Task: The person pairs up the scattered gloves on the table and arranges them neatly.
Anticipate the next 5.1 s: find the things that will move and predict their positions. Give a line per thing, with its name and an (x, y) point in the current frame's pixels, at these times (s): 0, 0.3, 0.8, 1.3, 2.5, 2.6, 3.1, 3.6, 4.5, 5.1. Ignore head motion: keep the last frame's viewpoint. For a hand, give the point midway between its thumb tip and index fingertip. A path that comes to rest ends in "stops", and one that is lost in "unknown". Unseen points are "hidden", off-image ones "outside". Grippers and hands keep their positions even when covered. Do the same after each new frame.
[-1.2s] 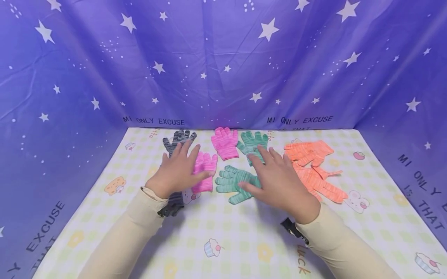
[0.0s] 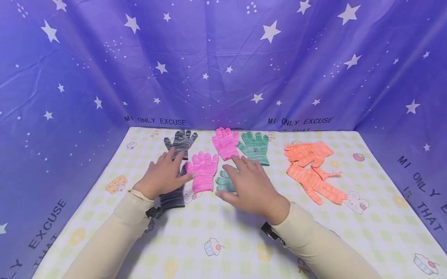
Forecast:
black and grey striped knit glove: (172, 191) (172, 191) (172, 191) (172, 188) (171, 186) (171, 186) (171, 186) (170, 188) (168, 206) (168, 214)
left hand: (193, 163) (189, 165) (185, 169) (179, 179) (175, 184) (175, 184) (174, 184) (171, 185) (172, 202) (174, 212)

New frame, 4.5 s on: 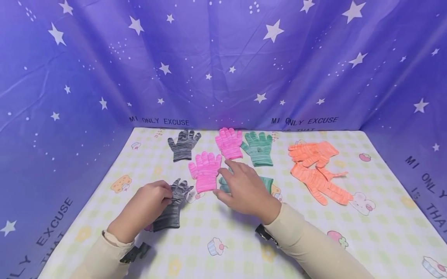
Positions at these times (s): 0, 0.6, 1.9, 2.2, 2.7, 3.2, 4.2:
black and grey striped knit glove: (171, 205) (171, 214) (167, 216) (166, 217) stops
left hand: (175, 201) (177, 211) (175, 214) (172, 215) (173, 210) (172, 189) (170, 168)
right hand: (223, 181) (222, 181) (222, 185) (221, 186) (220, 185) (217, 178) (205, 165)

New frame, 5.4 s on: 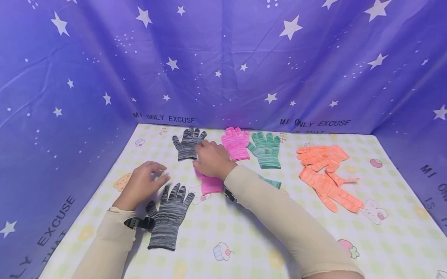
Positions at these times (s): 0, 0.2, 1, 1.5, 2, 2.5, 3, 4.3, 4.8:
black and grey striped knit glove: (188, 145) (188, 145) (189, 145) (188, 146) (190, 148) (191, 147) (193, 145) (194, 161) (197, 174)
left hand: (172, 173) (172, 173) (172, 176) (170, 176) (171, 176) (170, 176) (170, 176) (180, 197) (182, 204)
right hand: (202, 156) (200, 154) (198, 147) (198, 154) (202, 152) (202, 147) (201, 144) (202, 159) (207, 174)

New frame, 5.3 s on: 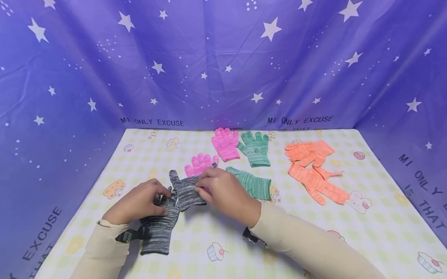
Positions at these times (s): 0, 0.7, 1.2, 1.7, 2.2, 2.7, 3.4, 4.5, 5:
black and grey striped knit glove: (191, 191) (197, 214) (198, 220) (197, 224) stops
left hand: (174, 206) (176, 209) (176, 213) (174, 214) (173, 216) (173, 217) (172, 212) (147, 216) (147, 216)
right hand: (202, 190) (206, 218) (207, 227) (209, 235) (212, 239) (211, 240) (210, 234) (206, 231) (207, 230)

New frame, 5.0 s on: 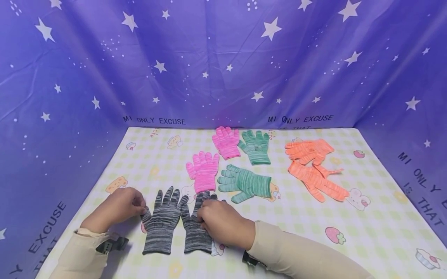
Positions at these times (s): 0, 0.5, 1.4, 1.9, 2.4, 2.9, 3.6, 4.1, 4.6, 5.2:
black and grey striped knit glove: (198, 223) (198, 223) (194, 217) (184, 207) (172, 205) (158, 208) (158, 222) stops
right hand: (207, 226) (210, 224) (205, 215) (196, 203) (184, 200) (174, 202) (171, 220) (172, 223) (168, 221) (173, 212)

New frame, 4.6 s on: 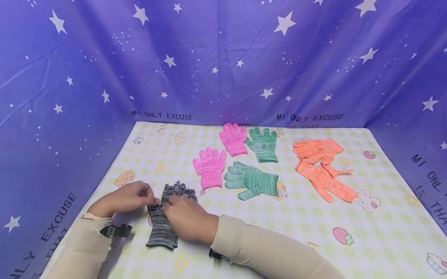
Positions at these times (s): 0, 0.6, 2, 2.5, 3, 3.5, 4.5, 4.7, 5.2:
black and grey striped knit glove: (165, 219) (167, 217) (167, 215) (167, 215) (168, 215) (180, 217) stops
left hand: (159, 203) (158, 204) (167, 187) (167, 190) (168, 192) (175, 173) (213, 161) (213, 161) (217, 167)
right hand: (175, 216) (180, 207) (187, 187) (188, 189) (189, 191) (199, 183) (259, 166) (264, 163) (274, 159)

